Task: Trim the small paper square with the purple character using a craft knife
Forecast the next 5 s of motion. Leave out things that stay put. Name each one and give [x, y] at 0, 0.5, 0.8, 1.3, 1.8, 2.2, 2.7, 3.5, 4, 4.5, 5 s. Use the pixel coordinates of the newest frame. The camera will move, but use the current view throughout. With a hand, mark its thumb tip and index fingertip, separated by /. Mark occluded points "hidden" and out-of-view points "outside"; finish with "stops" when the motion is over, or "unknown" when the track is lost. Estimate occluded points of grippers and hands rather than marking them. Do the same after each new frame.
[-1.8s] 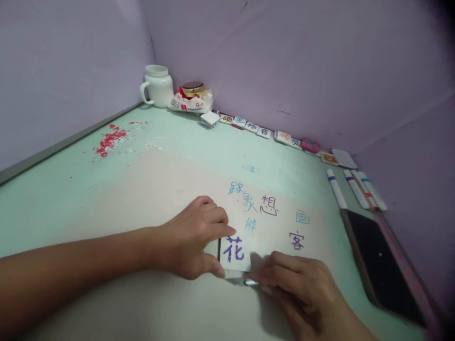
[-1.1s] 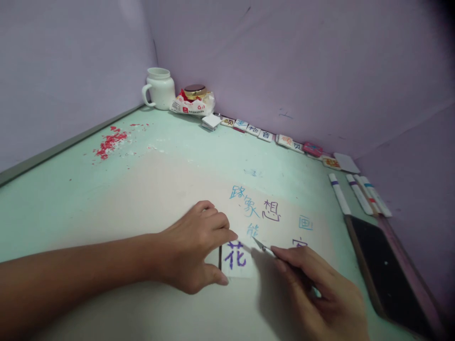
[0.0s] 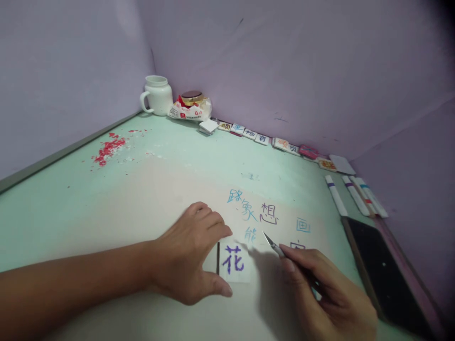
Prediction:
silver craft knife: [292, 264] [291, 262] [276, 259] [277, 256] [271, 261] [262, 257] [260, 254] [259, 256] [256, 254] [262, 247] [255, 252]
left hand: [229, 293]/[231, 240] [214, 259]/[240, 239] [228, 278]/[235, 246] [225, 277]/[235, 248] [220, 272]/[237, 245] [221, 271]/[237, 246] [222, 273]/[237, 247] [222, 270]/[236, 251] [220, 273]/[229, 258] [224, 276]/[228, 256] [222, 276]/[227, 258]
right hand: [286, 264]/[280, 254] [285, 263]/[278, 254] [275, 264]/[267, 252] [279, 260]/[268, 244] [276, 264]/[263, 251] [269, 262]/[257, 253] [268, 256]/[259, 265] [265, 260]/[254, 257] [262, 256]/[253, 257] [269, 248]/[263, 255] [262, 256]/[253, 257]

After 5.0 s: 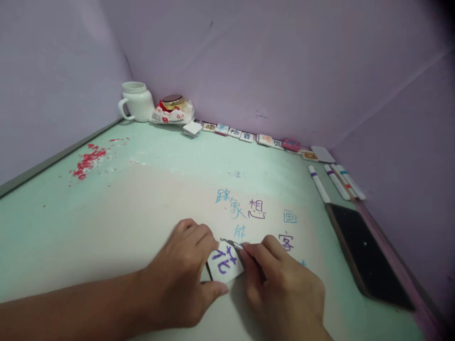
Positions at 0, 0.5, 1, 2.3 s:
small paper square with purple character: [225, 261] [225, 261] [227, 256] [220, 277]
silver craft knife: [244, 249] [255, 251] [285, 279] [279, 293]
left hand: [214, 278]/[217, 259] [215, 277]/[218, 256] [217, 273]/[220, 242] [198, 224]/[201, 227]
right hand: [250, 252]/[243, 254] [258, 245]/[251, 245] [247, 259]/[235, 257] [232, 278]/[227, 280]

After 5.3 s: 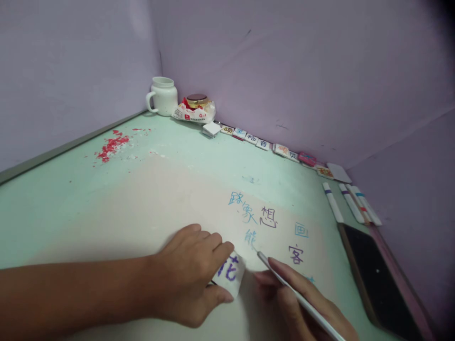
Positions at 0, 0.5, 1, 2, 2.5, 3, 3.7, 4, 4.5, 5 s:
small paper square with purple character: [227, 273] [227, 273] [229, 272] [227, 258] [233, 266] stops
silver craft knife: hidden hidden [313, 303] [311, 303] [325, 292] [314, 299] [304, 296] [300, 288] [293, 276] [310, 279]
left hand: [224, 295]/[227, 259] [225, 292]/[223, 262] [227, 292]/[225, 263] [214, 272]/[225, 245] [221, 282]/[239, 249] [225, 284]/[241, 252] [226, 287]/[240, 253] [225, 285]/[238, 260] [222, 289]/[238, 263] [217, 290]/[238, 261]

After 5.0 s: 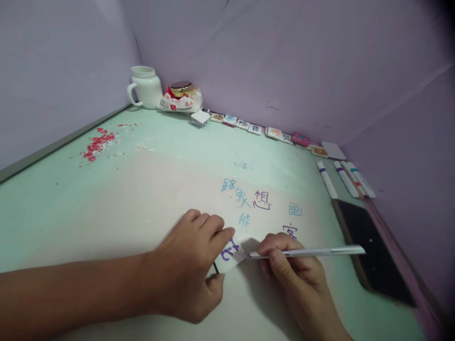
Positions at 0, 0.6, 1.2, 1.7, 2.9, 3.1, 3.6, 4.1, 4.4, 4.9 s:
silver craft knife: [300, 253] [307, 276] [287, 274] [262, 261] [262, 271] [261, 270] [257, 266] [257, 263] stops
left hand: [213, 273]/[232, 245] [212, 262]/[227, 234] [215, 261]/[229, 235] [216, 262]/[228, 234] [219, 268]/[230, 239] [220, 267]/[228, 243] [219, 268]/[229, 244] [218, 267]/[231, 244] stops
right hand: [268, 249]/[259, 261] [273, 258]/[266, 250] [307, 290]/[260, 246] [264, 265]/[251, 257] [252, 263]/[247, 266] [250, 260]/[253, 276] [249, 260]/[255, 275] [249, 255]/[253, 270] stops

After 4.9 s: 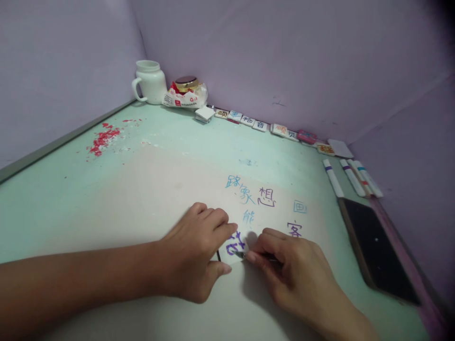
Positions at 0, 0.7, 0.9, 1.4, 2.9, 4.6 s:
small paper square with purple character: [232, 245] [233, 247] [233, 246] [231, 253] [229, 268] [233, 273]
silver craft knife: [263, 258] [265, 253] [264, 253] [270, 269] [278, 289] [263, 276]
left hand: [222, 261]/[237, 236] [224, 263]/[236, 239] [224, 262]/[235, 237] [231, 276]/[235, 236] [219, 277]/[224, 254] [226, 286]/[224, 263]
right hand: [254, 251]/[260, 266] [259, 251]/[257, 263] [258, 253]/[258, 265] [265, 262]/[265, 279] [271, 274]/[275, 296] [277, 272]/[274, 296]

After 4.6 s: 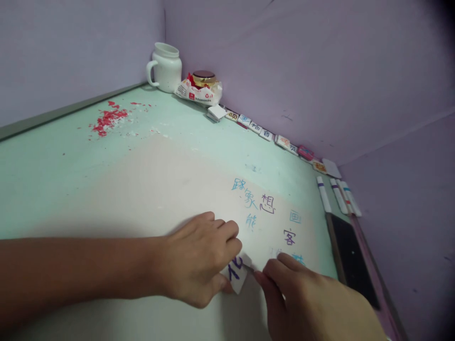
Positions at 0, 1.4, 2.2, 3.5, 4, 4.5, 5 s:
small paper square with purple character: [234, 271] [234, 274] [260, 247] [252, 233] [247, 233] stops
silver craft knife: [263, 277] [275, 297] [311, 275] hidden hidden [271, 259] [268, 255]
left hand: [226, 283]/[226, 261] [220, 280]/[223, 265] [228, 260]/[255, 257] [235, 243]/[263, 213] [231, 244]/[252, 224] [238, 245]/[249, 223] [239, 244]/[252, 224]
right hand: [278, 274]/[272, 295] [265, 277]/[263, 300] [296, 252]/[288, 264] unknown

